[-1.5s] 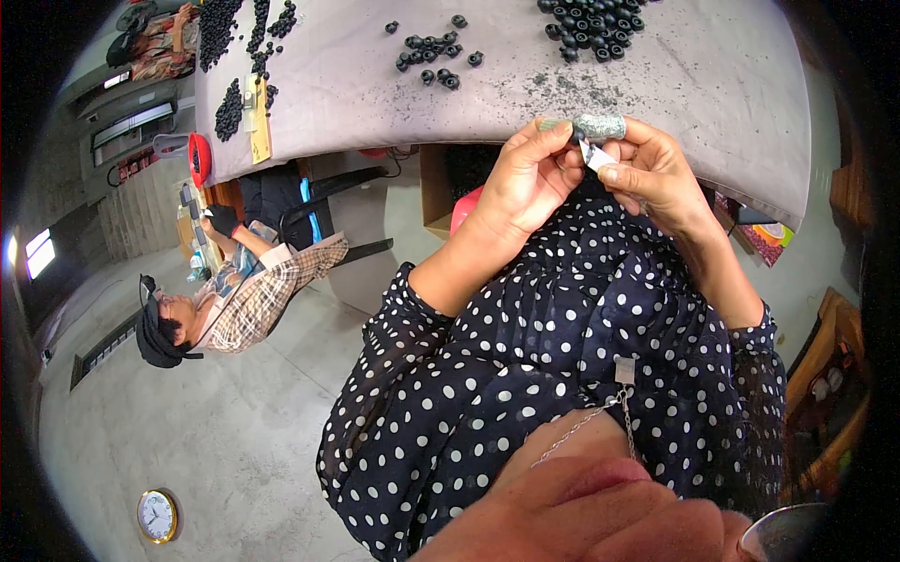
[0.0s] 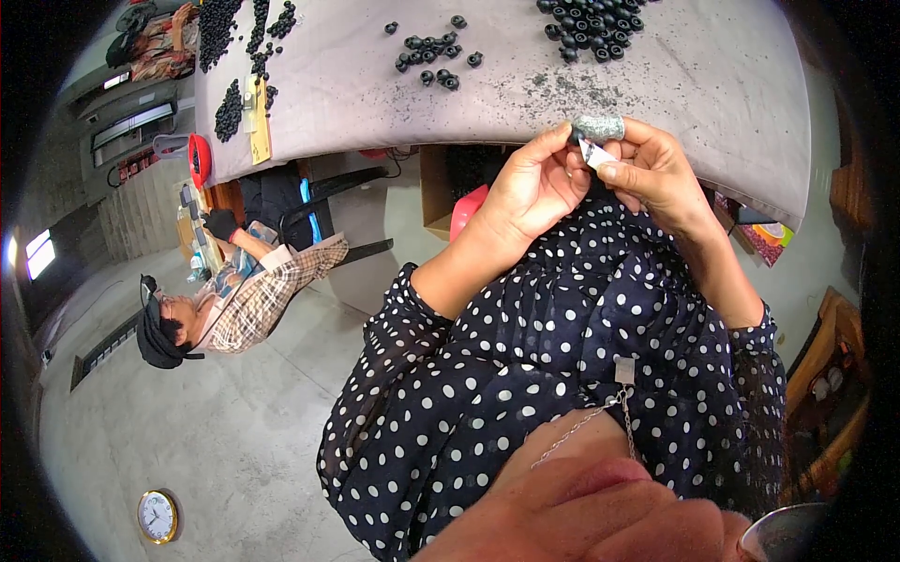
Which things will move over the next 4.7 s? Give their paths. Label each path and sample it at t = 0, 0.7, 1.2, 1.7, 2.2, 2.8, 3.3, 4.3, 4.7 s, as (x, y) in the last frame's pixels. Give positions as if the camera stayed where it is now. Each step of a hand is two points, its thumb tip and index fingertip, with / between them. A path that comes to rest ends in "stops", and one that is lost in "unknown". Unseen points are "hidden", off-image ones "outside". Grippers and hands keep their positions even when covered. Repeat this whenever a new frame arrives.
small blade with white-wrapped handle: (596, 157) (597, 157) (597, 159) (606, 150) (609, 140) (606, 139) (593, 153) (597, 154) (598, 161)
small black rubber cap: hidden hidden hidden hidden hidden (520, 42) (569, 120) (574, 138) (576, 141)
left hand: (559, 126)/(572, 130) (559, 130)/(564, 134) (561, 130)/(565, 132) (462, 84)/(445, 77) (508, 35)/(494, 18) (526, 48)/(515, 30) (550, 114)/(556, 111) (556, 133)/(566, 117) (556, 139)/(569, 121)
right hand: (601, 164)/(585, 136) (601, 160)/(589, 147) (602, 166)/(585, 142) (606, 158)/(593, 141) (607, 148)/(595, 132) (604, 146)/(592, 132) (593, 158)/(584, 125) (599, 164)/(585, 131) (598, 167)/(585, 141)

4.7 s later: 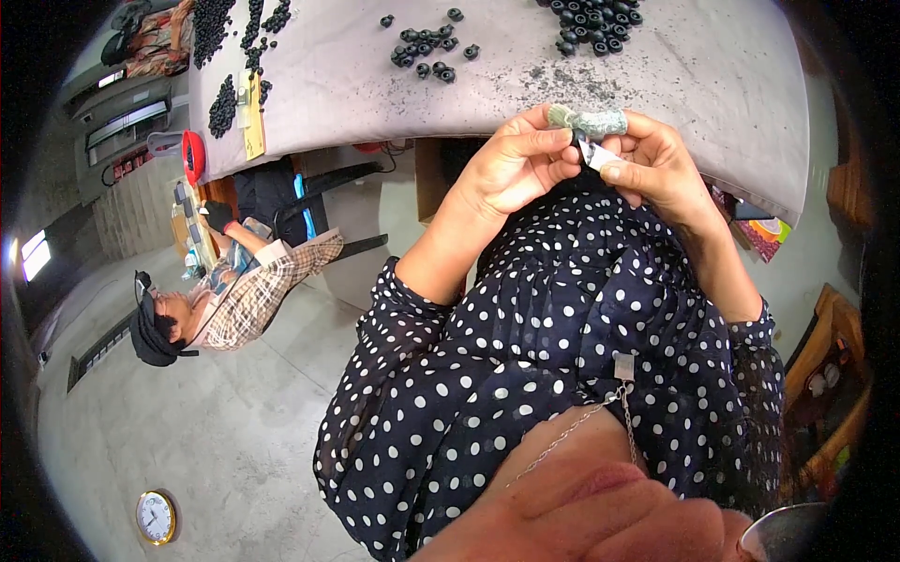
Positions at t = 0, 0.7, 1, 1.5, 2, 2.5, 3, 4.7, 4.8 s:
small blade with white-wrapped handle: (600, 157) (597, 156) (597, 157) (596, 150) (591, 146) (608, 138) (609, 135) (597, 115) (597, 116)
handful of black rubber caps: (426, 45) (426, 45) (426, 45) (426, 45) (426, 45) (426, 45) (443, 37) (441, 80) (435, 90)
left hand: (558, 134)/(571, 116) (552, 129)/(572, 114) (559, 132)/(573, 120) (554, 129)/(571, 118) (551, 132)/(561, 120) (398, 42)/(379, 38) (493, 39)/(455, 12) (469, 66)/(452, 60) (463, 72)/(447, 67)
right hand: (601, 163)/(588, 137) (601, 162)/(587, 141) (601, 161)/(587, 142) (598, 154)/(583, 136) (594, 154)/(580, 137) (606, 144)/(594, 120) (608, 143)/(598, 122) (598, 126)/(593, 122) (598, 126)/(593, 121)

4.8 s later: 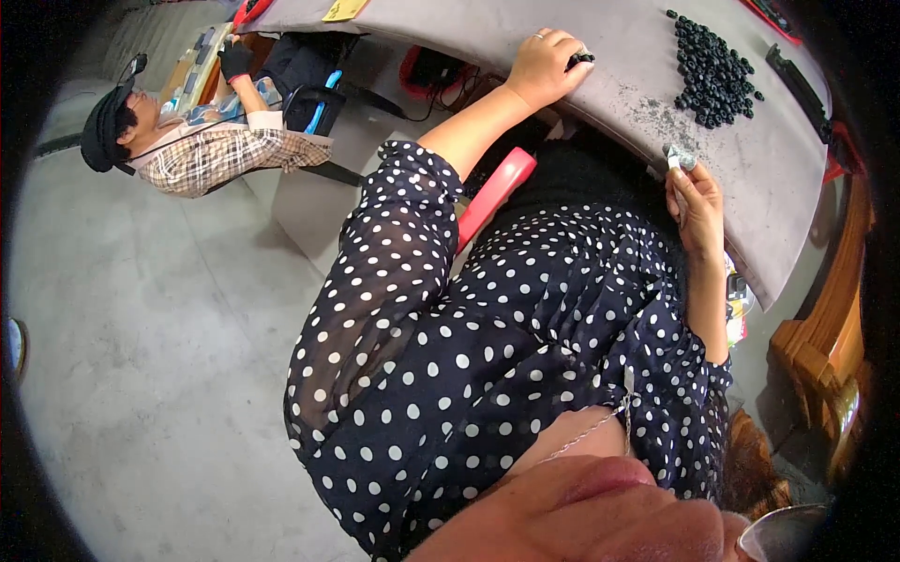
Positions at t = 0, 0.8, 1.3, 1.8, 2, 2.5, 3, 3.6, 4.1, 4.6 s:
left hand: (590, 67)/(580, 55) (523, 96)/(517, 82) (697, 260)/(739, 137) (677, 532)/(804, 418) outside/(806, 425) outside/(767, 477) (630, 528)/(789, 421) (642, 484)/(773, 443) (773, 350)/(823, 359) (752, 67)/(776, 71)

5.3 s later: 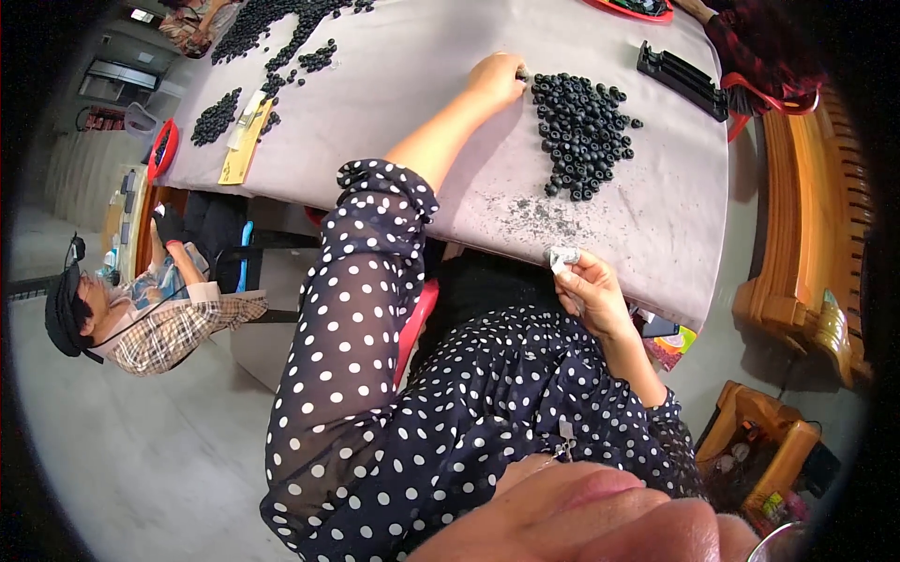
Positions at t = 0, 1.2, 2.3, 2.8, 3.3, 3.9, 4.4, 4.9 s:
small blade with white-wrapped handle: (558, 267) (590, 240) (584, 249) (582, 242) (578, 246) (590, 232) (597, 224) (590, 229)
small black rubber cap: hidden (573, 210) (575, 228) (572, 230) (571, 226) (512, 180) (467, 150) (467, 150)
left hand: (523, 83)/(522, 75) (560, 206)/(567, 193) (561, 218)/(576, 213) (559, 223)/(571, 219) (558, 217)/(565, 213) (508, 185)/(510, 179) (556, 181)/(550, 168) (554, 195)/(558, 179)
right hand: (560, 271)/(553, 261) (590, 246)/(585, 216) (589, 254)/(574, 224) (584, 247)/(570, 230) (582, 254)/(569, 223) (589, 238)/(578, 223) (598, 227)/(590, 215) (592, 232)/(584, 215)

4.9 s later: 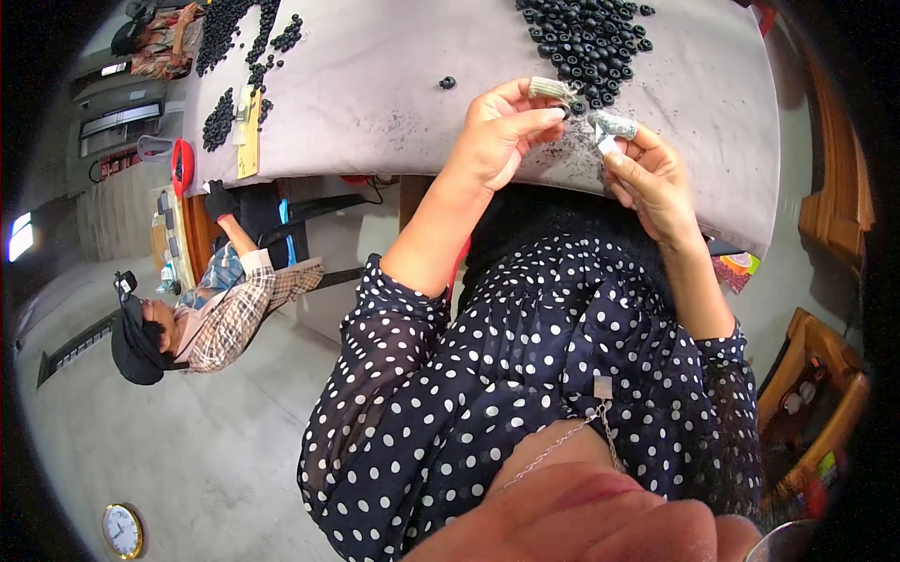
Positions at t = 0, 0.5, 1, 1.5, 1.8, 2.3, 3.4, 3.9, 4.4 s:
small blade with white-wrapped handle: (607, 146) (591, 163) (592, 166) (589, 170) (589, 171) (592, 171) (594, 178) (598, 170) (605, 159)
small black rubber cap: (565, 111) (571, 131) (575, 138) (574, 142) (574, 144) (577, 148) (574, 155) (577, 154) hidden
left hand: (555, 112)/(558, 92) (554, 122)/(568, 115) (568, 124)/(574, 124) (563, 123)/(574, 126) (564, 127)/(572, 127) (568, 134)/(579, 132) (569, 136)/(579, 134) (571, 136)/(581, 135) (438, 72)/(430, 64)
right hand: (609, 150)/(598, 129) (593, 169)/(582, 134) (595, 173)/(581, 141) (592, 177)/(579, 142) (593, 177)/(580, 146) (596, 177)/(581, 155) (598, 184)/(582, 153) (598, 175)/(581, 154) (605, 168)/(593, 144)

